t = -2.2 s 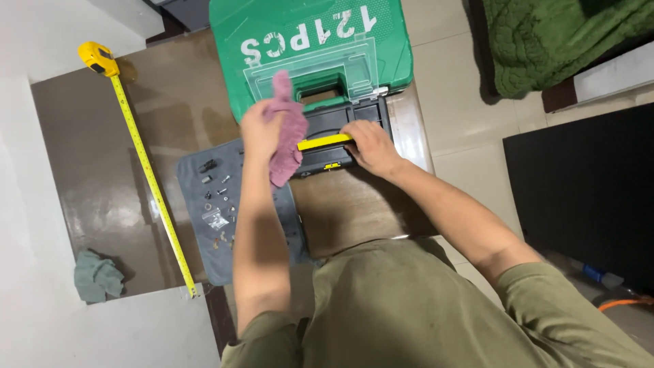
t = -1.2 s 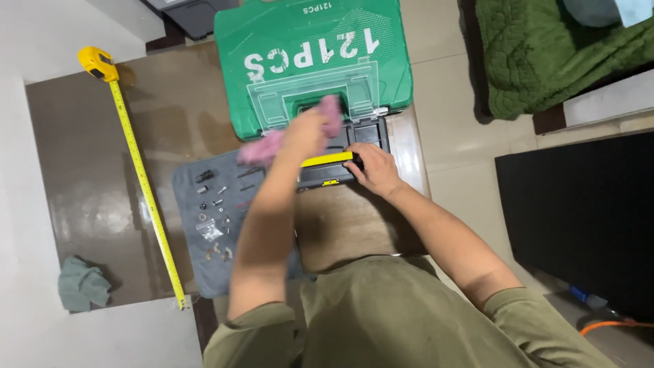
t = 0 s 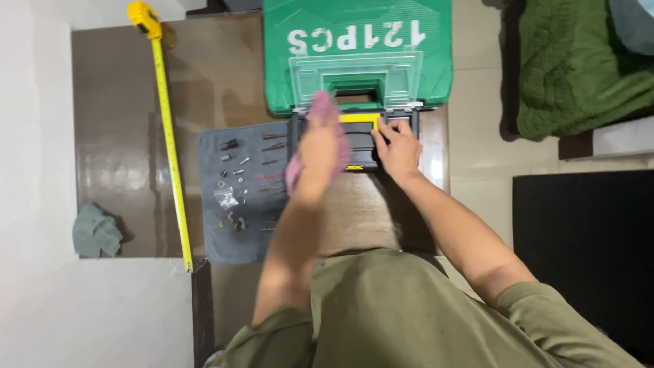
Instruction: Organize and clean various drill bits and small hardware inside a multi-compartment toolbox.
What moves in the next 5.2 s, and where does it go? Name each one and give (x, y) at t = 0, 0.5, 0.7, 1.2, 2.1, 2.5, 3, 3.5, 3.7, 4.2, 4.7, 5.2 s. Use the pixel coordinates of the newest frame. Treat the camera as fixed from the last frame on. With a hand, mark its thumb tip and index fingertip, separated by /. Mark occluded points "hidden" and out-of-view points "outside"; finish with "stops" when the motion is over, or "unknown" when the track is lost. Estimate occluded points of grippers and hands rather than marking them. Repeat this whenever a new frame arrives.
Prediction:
pink cloth: (325, 138) (318, 147) (386, 180) (355, 235) (338, 249) (328, 226) (351, 180) (370, 180) (343, 145) (342, 159) (361, 167) (357, 195)
long drill bit: hidden hidden hidden (263, 226) (265, 226) hidden hidden hidden hidden (362, 166) (370, 163) (377, 160)
left hand: (332, 115)/(326, 102) (341, 166)/(335, 144) (387, 198)/(383, 186) (331, 222)/(336, 223) (331, 242)/(333, 230) (329, 230)/(333, 220) (352, 162)/(357, 167) (375, 173)/(377, 178) (314, 138)/(331, 158) (340, 154)/(349, 160) (359, 158)/(369, 169) (353, 185)/(359, 184)
right hand: (374, 133)/(378, 120) (377, 134)/(381, 123) (380, 138)/(377, 128) (308, 217)/(307, 211) (288, 227)/(290, 220) (312, 194)/(310, 193) (364, 192)/(360, 187) (381, 191)/(376, 185) (380, 193)/(375, 187) (379, 193)/(376, 186) (380, 189)/(376, 183) (375, 186)/(375, 180)

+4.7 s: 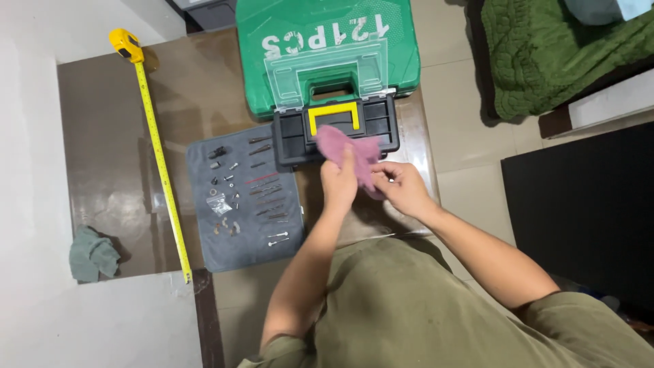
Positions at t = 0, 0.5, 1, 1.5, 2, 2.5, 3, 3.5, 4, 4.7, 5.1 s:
pink cloth: (352, 156) (351, 185) (353, 195) (336, 191) stops
long drill bit: (359, 151) (366, 148) (373, 159) (357, 151) (338, 137) (328, 144) (330, 147) (330, 148) (323, 146) stops
left hand: (348, 147)/(359, 158) (347, 176)/(352, 175) (344, 183)/(337, 177) (337, 166)/(337, 160) (322, 146)/(321, 141) (308, 151)/(310, 143) (320, 160)/(320, 150) (321, 161)/(320, 149) (320, 161)/(319, 150) (269, 237)/(269, 235) (268, 246)/(267, 245)
right hand: (373, 175)/(368, 170) (368, 174)/(368, 169) (360, 180)/(363, 177) (351, 157)/(351, 153) (358, 138)/(356, 137) (348, 142)/(347, 141) (346, 144)/(347, 141) (349, 145)/(351, 144) (348, 146)/(351, 147) (310, 221)/(303, 216) (310, 223)/(306, 218)

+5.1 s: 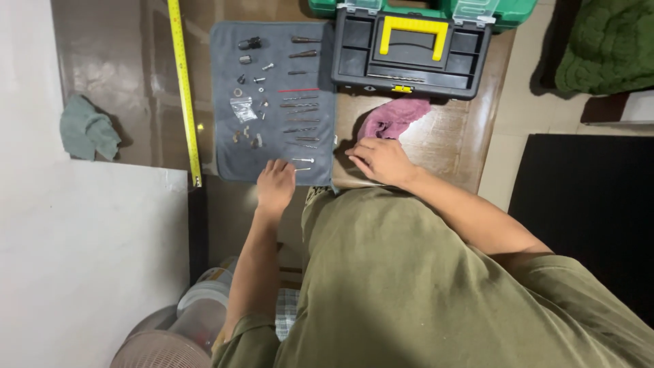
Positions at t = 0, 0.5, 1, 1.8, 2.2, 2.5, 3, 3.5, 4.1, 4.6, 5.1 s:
pink cloth: (393, 119) (393, 119) (415, 145) (442, 119) (433, 112) (434, 120) (423, 137) (418, 139) (413, 136) stops
silver bolt: (301, 169) (363, 142) (445, 117) hidden hidden hidden hidden (472, 83) (463, 40) (453, 44) (457, 46)
left hand: (293, 171)/(292, 171) (361, 147)/(358, 141) (410, 149)/(396, 140) (445, 112)/(439, 103) (436, 104)/(432, 92) (434, 108)/(429, 104) (419, 96)/(429, 92) (403, 144)/(400, 127) (465, 43)/(462, 38) (455, 44)/(449, 44) (465, 31)/(462, 27)
right hand: (354, 160)/(350, 154) (368, 146)/(365, 143) (440, 126)/(434, 126) (438, 122)/(431, 117) (434, 134)/(435, 129) (434, 125)/(434, 118) (440, 118)/(438, 115) (479, 77)/(478, 75) (480, 50)/(488, 37) (491, 60)/(498, 47) (489, 66)/(496, 55)

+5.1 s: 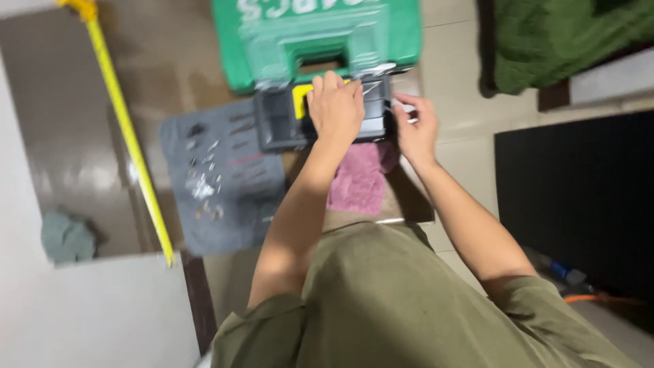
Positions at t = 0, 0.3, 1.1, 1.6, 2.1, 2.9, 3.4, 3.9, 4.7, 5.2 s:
pink cloth: (360, 179) (360, 179) (356, 174) (375, 154) (365, 160) (367, 175) (353, 166) (343, 199) stops
silver bolt: (262, 217) (262, 217) (356, 169) hidden hidden hidden hidden (388, 124) (384, 100) hidden
left hand: (361, 89)/(358, 86) (239, 192)/(243, 199) (341, 185)/(338, 169) (381, 152)/(368, 129) (368, 154)/(363, 130) (367, 155)/(361, 136) (344, 146)/(343, 145) (375, 129)/(376, 109) (367, 97)/(367, 97) (377, 99)/(373, 97)
right hand: (396, 109)/(399, 99) (326, 179)/(324, 175) (366, 174)/(363, 171) (384, 158)/(372, 154) (384, 158)/(379, 159) (373, 152)/(368, 149) (387, 168)/(386, 165) (397, 128)/(399, 122) (394, 109)/(396, 101) (387, 111)/(387, 100)

